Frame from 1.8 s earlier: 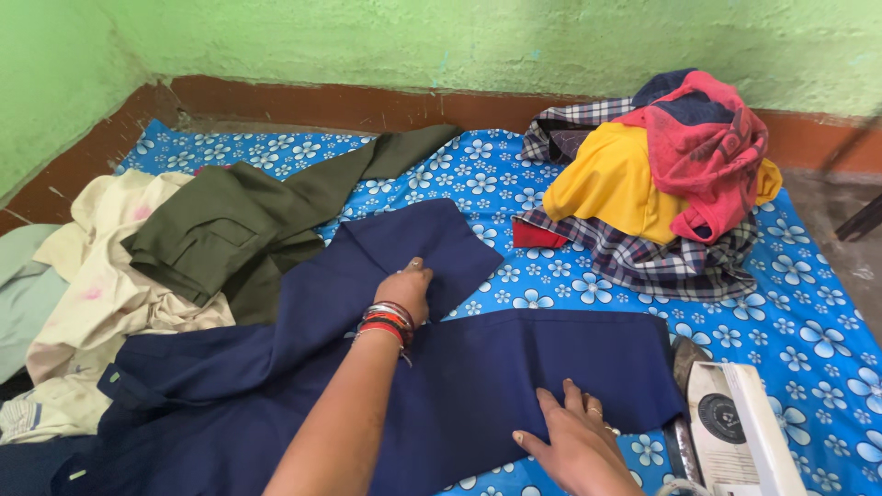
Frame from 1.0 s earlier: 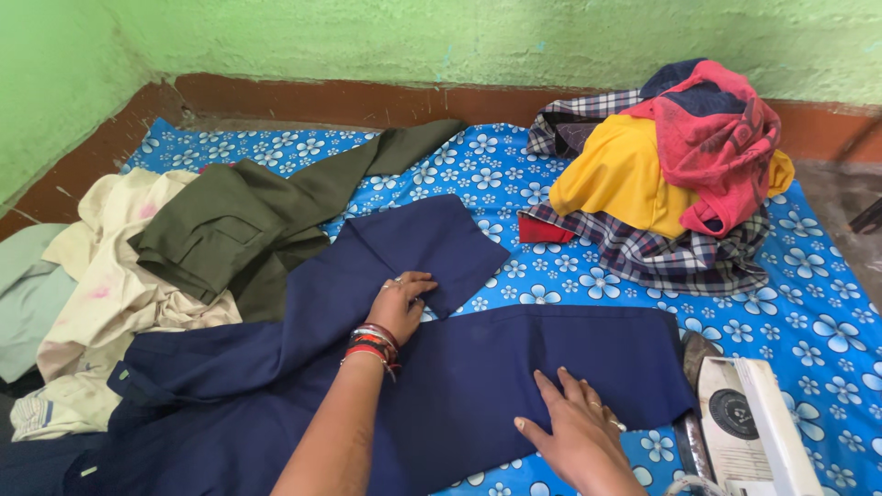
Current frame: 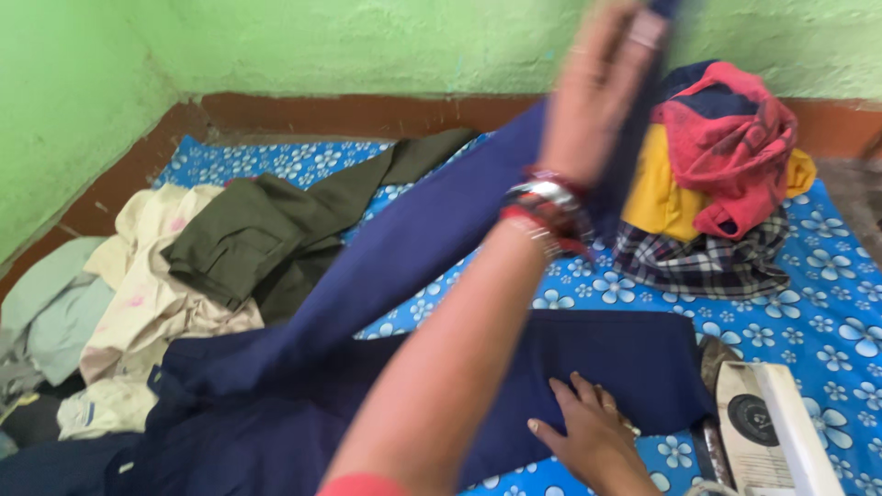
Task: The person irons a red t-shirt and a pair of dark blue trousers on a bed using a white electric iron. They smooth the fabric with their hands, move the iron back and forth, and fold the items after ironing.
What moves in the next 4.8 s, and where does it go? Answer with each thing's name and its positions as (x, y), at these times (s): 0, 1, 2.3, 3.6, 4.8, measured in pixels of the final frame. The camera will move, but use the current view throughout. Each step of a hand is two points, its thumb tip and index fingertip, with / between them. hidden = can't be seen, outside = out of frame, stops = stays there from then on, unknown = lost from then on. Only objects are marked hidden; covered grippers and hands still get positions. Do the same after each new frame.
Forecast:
dark blue trousers: (379, 361) (401, 375) (403, 370) (401, 368) (384, 400)
left hand: (641, 64)/(632, 23) (296, 339)/(278, 319) (369, 416)/(325, 372) (242, 487)/(232, 449) (505, 317)/(498, 304)
right hand: (536, 427)/(559, 381) (532, 426)/(556, 384) (632, 399)/(638, 389) (614, 417)/(617, 403) (607, 382)/(633, 362)

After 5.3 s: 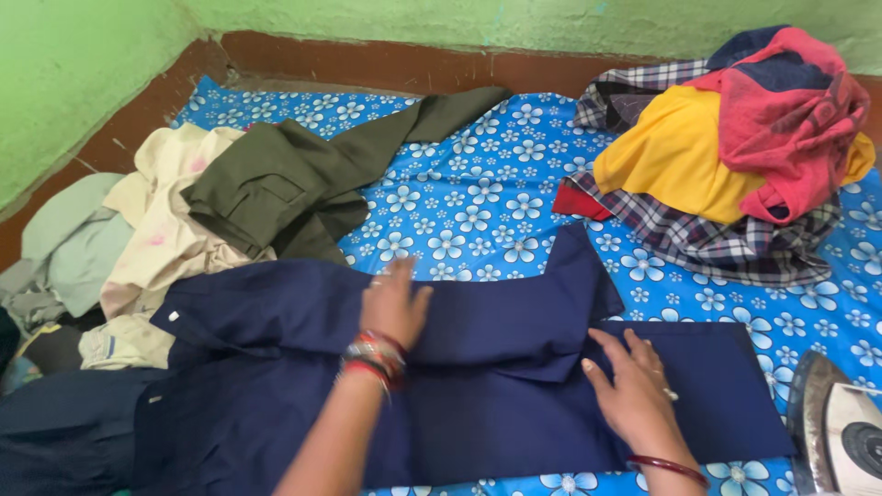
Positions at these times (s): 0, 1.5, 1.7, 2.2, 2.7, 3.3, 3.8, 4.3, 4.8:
dark blue trousers: (427, 375) (426, 357) (433, 332) (428, 351) (424, 351) (444, 360) stops
white electric iron: (843, 441) (843, 441) (843, 441) (843, 441) (863, 446) (583, 370) (789, 408) (855, 388) outside
left hand: (429, 292)/(416, 264) (350, 281)/(341, 271) (374, 226)/(359, 208) (438, 292)/(425, 254) (384, 251)/(378, 245) (454, 340)/(446, 289) (499, 318)/(465, 286) (688, 341)/(689, 301) (699, 336)/(689, 295)
right hand: (586, 364)/(596, 329) (758, 265)/(762, 254) (811, 270)/(823, 262) (792, 401)/(838, 389) (875, 442)/outside (584, 373)/(601, 364) (734, 388)/(761, 389) (795, 400)/(821, 412) (823, 404)/(842, 414)

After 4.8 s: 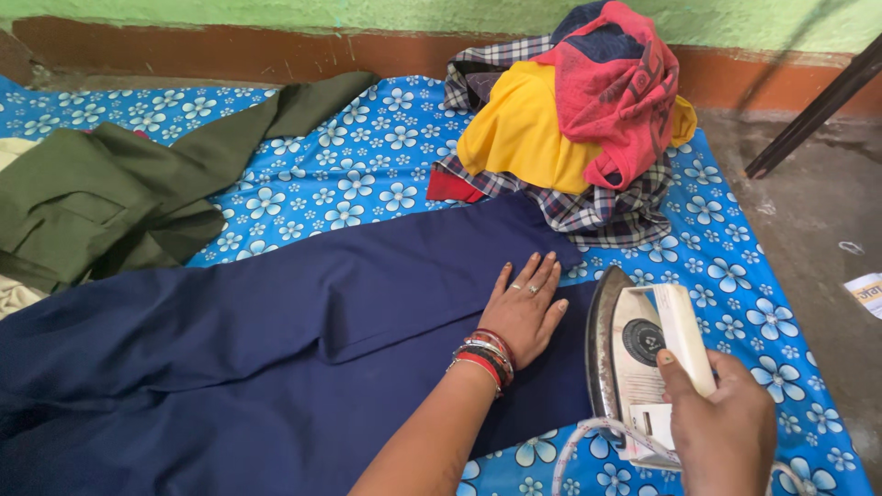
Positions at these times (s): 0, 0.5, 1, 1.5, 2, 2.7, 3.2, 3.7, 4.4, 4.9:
white electric iron: (650, 358) hidden (297, 438) outside outside hidden hidden (597, 431) (323, 418) outside
left hand: (565, 308)/(556, 268) (501, 346)/(492, 296) (302, 418)/(277, 362) (285, 422)/(256, 365) (275, 431)/(247, 374) (372, 394)/(344, 333) (567, 315)/(556, 276) (587, 327)/(593, 285) (339, 401)/(326, 346) (339, 401)/(322, 344)
right hand: (664, 359)/(682, 364) (634, 357)/(662, 352) (387, 401)/(401, 364) (500, 355)/(519, 332) (402, 396)/(413, 359) (654, 365)/(681, 361) (684, 368)/(701, 356) (687, 373)/(705, 361) (396, 386)/(415, 346) (491, 350)/(510, 324)

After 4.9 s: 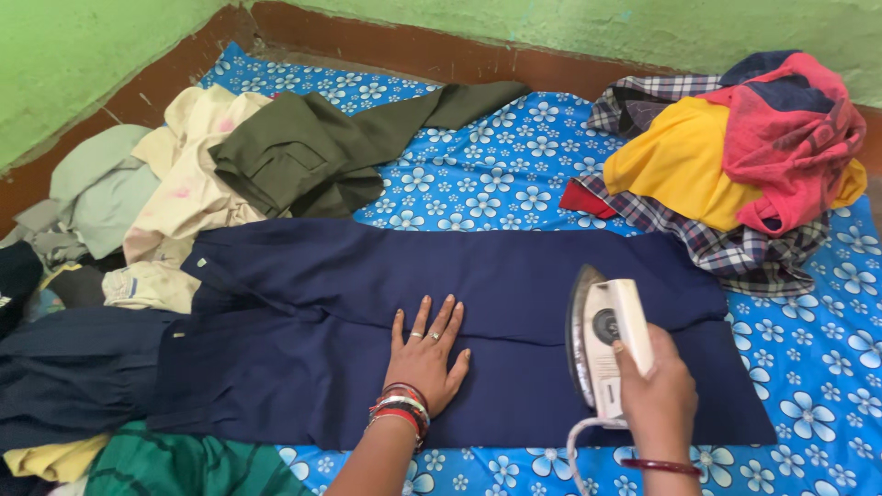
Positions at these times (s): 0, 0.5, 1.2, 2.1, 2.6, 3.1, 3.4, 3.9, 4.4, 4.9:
white electric iron: (609, 342) (574, 328) (520, 337) (518, 335) (540, 317) (630, 304) (586, 322) (661, 314) (531, 345) (618, 340)
right hand: (614, 344)/(634, 326) (584, 333)/(602, 310) (532, 341)/(547, 317) (532, 340)/(549, 315) (548, 373)/(548, 299) (622, 345)/(650, 287) (586, 365)/(625, 295) (653, 352)/(708, 305) (538, 366)/(559, 356) (622, 357)/(648, 356)

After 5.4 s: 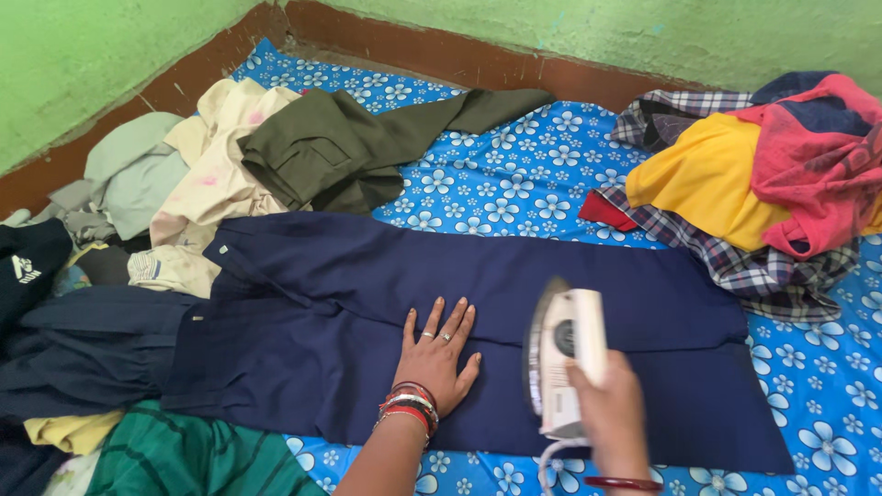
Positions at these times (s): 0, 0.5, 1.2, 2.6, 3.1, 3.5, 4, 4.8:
white electric iron: (568, 353) (615, 346) (529, 348) (395, 408) (367, 391) (368, 391) (387, 396) (469, 342)
left hand: (475, 357)/(470, 306) (473, 356)/(468, 305) (471, 358)/(467, 307) (260, 395)/(239, 348) (314, 423)/(236, 342) (311, 432)/(238, 345) (312, 433)/(236, 344) (317, 428)/(237, 343)
right hand: (572, 363)/(586, 359) (615, 350)/(640, 360) (531, 354)/(548, 341) (430, 440)/(424, 374) (418, 408)/(406, 358) (427, 401)/(416, 358) (431, 411)/(425, 362) (499, 358)/(510, 327)

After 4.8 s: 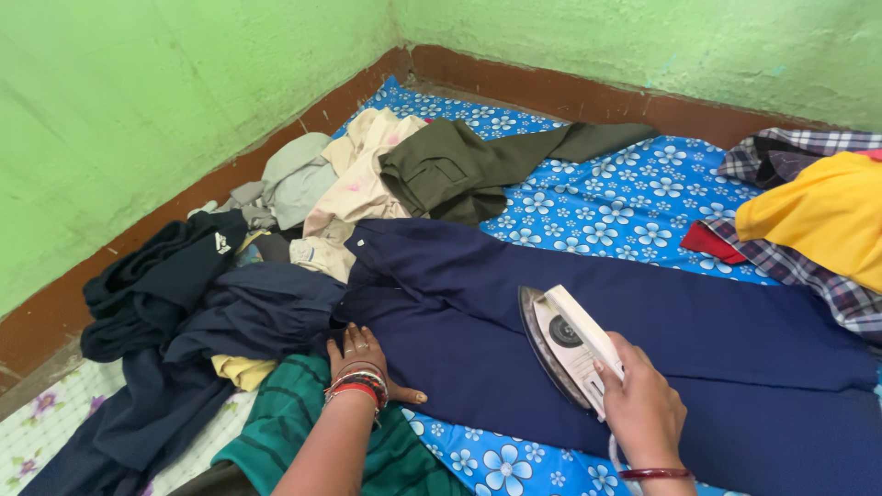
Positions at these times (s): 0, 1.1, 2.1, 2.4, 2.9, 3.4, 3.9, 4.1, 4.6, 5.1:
white electric iron: (568, 344) (646, 331) (736, 347) (712, 349) (597, 334) (822, 371) (621, 344) (579, 340) (729, 364) (578, 360)
left hand: (421, 406)/(360, 324) (534, 369)/(515, 322) (535, 366)/(514, 320) unknown
right hand: (597, 362)/(608, 335) (667, 361)/(682, 314) (751, 373)/(783, 332) (720, 374)/(754, 337) (623, 358)/(631, 315) (826, 398)/(870, 376) (642, 373)/(665, 332) (611, 365)/(621, 321) (731, 382)/(768, 389) (590, 380)/(615, 381)

